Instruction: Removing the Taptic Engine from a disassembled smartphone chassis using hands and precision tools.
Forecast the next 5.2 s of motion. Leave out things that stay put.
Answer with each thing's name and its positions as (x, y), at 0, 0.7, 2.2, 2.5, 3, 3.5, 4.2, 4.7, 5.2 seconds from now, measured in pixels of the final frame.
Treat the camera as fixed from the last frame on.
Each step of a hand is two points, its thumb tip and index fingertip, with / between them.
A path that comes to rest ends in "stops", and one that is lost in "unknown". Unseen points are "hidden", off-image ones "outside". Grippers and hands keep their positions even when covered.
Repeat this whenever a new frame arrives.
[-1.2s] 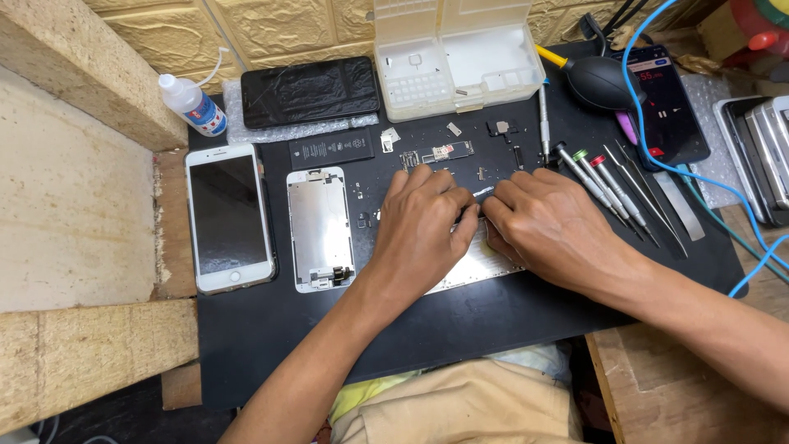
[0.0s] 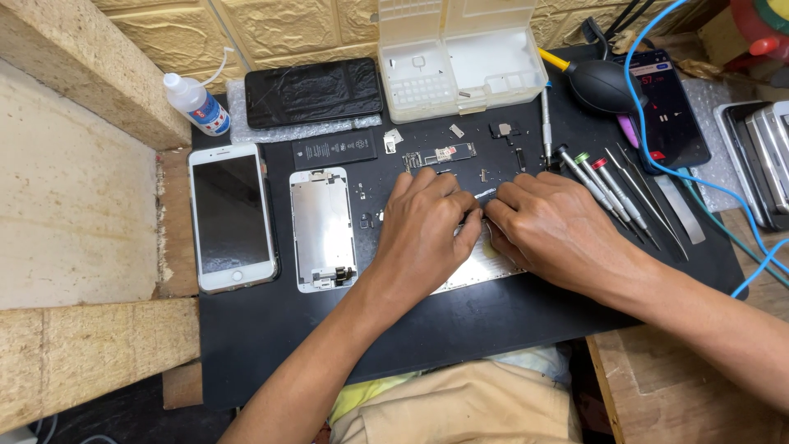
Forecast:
left hand: (473, 210)/(472, 213) (472, 212)/(472, 214) (481, 220)/(475, 216) (479, 218)/(474, 214) (479, 213)/(464, 227) (469, 210)/(467, 213) (471, 208)/(467, 213) (472, 215)/(469, 217) (477, 222)/(472, 223)
right hand: (494, 231)/(508, 221) (493, 225)/(510, 223) (494, 229)/(515, 223) (512, 211)/(519, 215) (516, 222)/(519, 214) (501, 226)/(501, 220) (500, 220)/(507, 220) (496, 218)/(510, 219) (500, 209)/(511, 215)

